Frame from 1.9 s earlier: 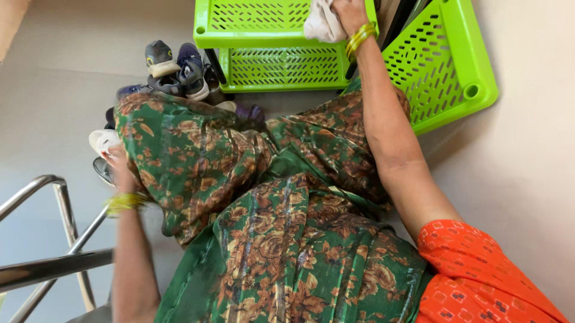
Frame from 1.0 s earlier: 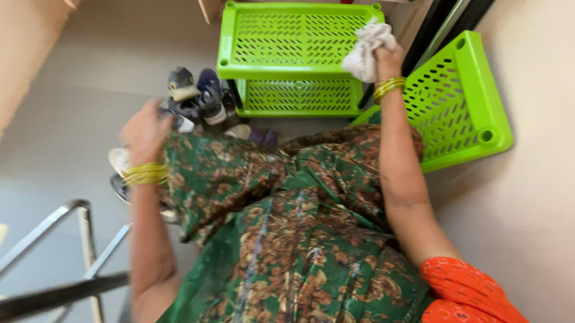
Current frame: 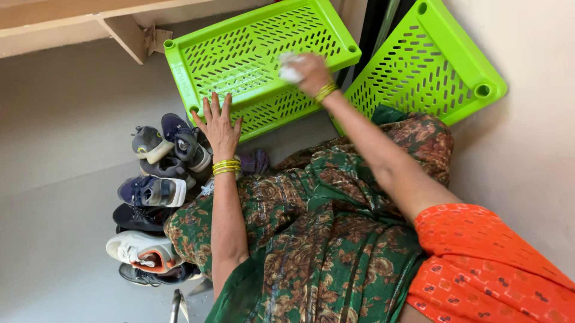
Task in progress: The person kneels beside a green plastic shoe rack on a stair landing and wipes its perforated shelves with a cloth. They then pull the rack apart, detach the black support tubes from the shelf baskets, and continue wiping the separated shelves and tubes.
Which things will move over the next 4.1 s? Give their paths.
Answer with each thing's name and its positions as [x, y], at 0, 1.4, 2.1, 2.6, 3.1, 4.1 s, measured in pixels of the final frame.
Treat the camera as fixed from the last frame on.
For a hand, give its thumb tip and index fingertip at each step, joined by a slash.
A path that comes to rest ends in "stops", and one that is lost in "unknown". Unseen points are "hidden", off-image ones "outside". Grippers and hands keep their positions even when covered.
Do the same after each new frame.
white cloth: [290, 68] [179, 54] [199, 45] [262, 18] [249, 35] [313, 11]
left hand: [241, 120]/[229, 95] [196, 115]/[185, 106] stops
right hand: [288, 76]/[285, 65] [190, 59]/[178, 55] [208, 47]/[197, 41] [263, 22]/[264, 11] [253, 42]/[249, 33] [322, 15]/[325, 8]

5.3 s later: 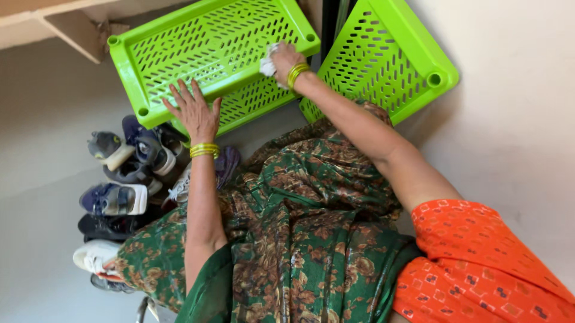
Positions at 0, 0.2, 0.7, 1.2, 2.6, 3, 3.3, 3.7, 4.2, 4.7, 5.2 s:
white cloth: [270, 62] [285, 54] [204, 97] [299, 50] outside [300, 17] [314, 47] outside [161, 34] [141, 86] [172, 111]
left hand: [219, 104]/[194, 80] [211, 114]/[190, 85] [196, 122]/[189, 91] [216, 126]/[194, 94] [287, 64]/[270, 39] [287, 63]/[271, 40] [287, 62]/[271, 39] [288, 65]/[271, 41] [284, 65]/[272, 37] [288, 63]/[272, 39] [288, 64]/[273, 40]
right hand: [286, 80]/[281, 60] [290, 70]/[289, 55] [207, 99]/[208, 89] [300, 53]/[302, 44] outside [304, 29]/[306, 24] [319, 51]/[320, 39] outside [174, 41]/[158, 26] [162, 92]/[146, 94] [186, 108]/[172, 111]

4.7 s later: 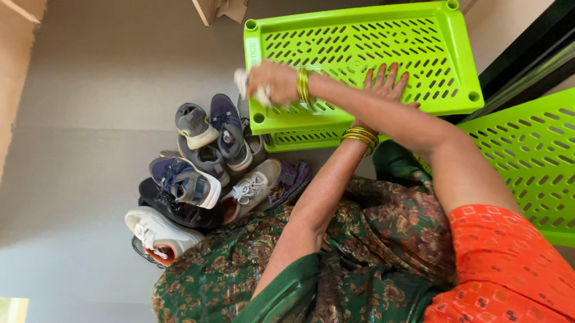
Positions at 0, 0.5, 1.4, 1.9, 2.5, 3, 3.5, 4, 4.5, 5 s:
white cloth: [249, 86] [273, 123] [391, 93] [431, 89] [440, 109] [432, 104] [417, 85] [372, 80] [417, 72] [319, 55]
left hand: [415, 106]/[405, 73] [415, 108]/[405, 74] [360, 177]/[376, 167] [246, 241]/[242, 227] [238, 294]/[230, 277] [269, 291]/[254, 279] [308, 250]/[287, 252] [313, 136]/[311, 115] [315, 112]/[303, 85] [305, 110]/[297, 85]
right hand: [267, 98]/[251, 97] [288, 124]/[273, 124] [405, 106]/[386, 89] [439, 103]/[428, 81] [447, 116]/[433, 94] [442, 108]/[428, 92] [427, 104]/[425, 84] [370, 98]/[375, 78] [404, 84]/[411, 73] [322, 71]/[314, 54]

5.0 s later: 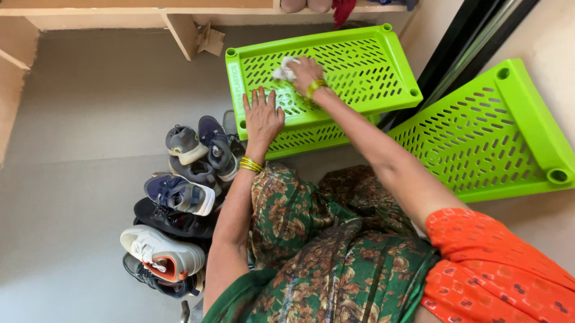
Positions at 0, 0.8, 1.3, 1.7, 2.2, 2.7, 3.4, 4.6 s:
white cloth: [287, 69] [356, 37] [372, 64] [294, 101] [390, 73] [384, 43] [389, 56] [220, 92]
left hand: [279, 108]/[271, 90] [278, 108]/[270, 89] [276, 106]/[270, 88] [275, 103]/[269, 86] [273, 105]/[267, 88] [277, 109]/[269, 90] [272, 105]/[269, 88] [225, 97]/[224, 92]
right hand: [291, 81]/[283, 69] [360, 44]/[361, 36] [377, 76]/[380, 61] [304, 108]/[303, 99] [387, 87]/[392, 74] [392, 51]/[394, 43] [393, 70]/[395, 56] [237, 113]/[228, 98]

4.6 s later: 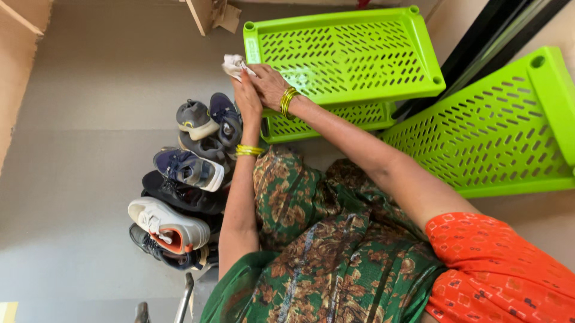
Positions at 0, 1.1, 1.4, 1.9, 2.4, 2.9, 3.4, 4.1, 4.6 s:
white cloth: [236, 66] outside outside [401, 6] [415, 50] [334, 78] [385, 72] [385, 83] [285, 106]
left hand: [242, 72]/[240, 66] [267, 78]/[253, 60] [310, 78]/[291, 54] [316, 80]/[299, 58] [315, 79]/[299, 57] [313, 76]/[296, 54] [311, 75]/[297, 56] [304, 68]/[294, 59] [296, 57]/[289, 50]
right hand: [253, 90]/[244, 73] [369, 6]/outside [350, 17]/[344, 4] [402, 19]/[408, 12] [418, 67]/[418, 50] [341, 90]/[339, 82] [384, 81]/[382, 75] [383, 94]/[381, 89] [289, 115]/[283, 111]

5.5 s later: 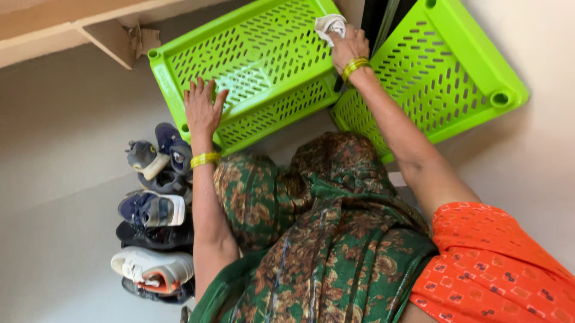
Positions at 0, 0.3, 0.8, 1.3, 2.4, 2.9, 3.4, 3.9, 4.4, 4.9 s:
white cloth: [331, 28] outside [322, 19] [257, 55] [207, 46] [257, 22] [304, 3] [219, 78] [248, 98] [263, 74]
left hand: [225, 91]/[211, 80] [229, 96]/[211, 83] [228, 95]/[213, 83] [212, 93]/[183, 82] [215, 100]/[192, 85] [213, 101]/[191, 87] [211, 101]/[188, 87] [202, 87]/[176, 81] [215, 95]/[192, 86] [264, 94]/[243, 77]
right hand: [339, 46]/[331, 34] [319, 18]/[311, 3] [305, 24]/[309, 16] [250, 68]/[232, 48] [214, 52]/[203, 47] [262, 27]/[252, 14] [302, 12]/[303, 1] [220, 80]/[215, 70] [250, 105]/[245, 99] [266, 82]/[256, 78]

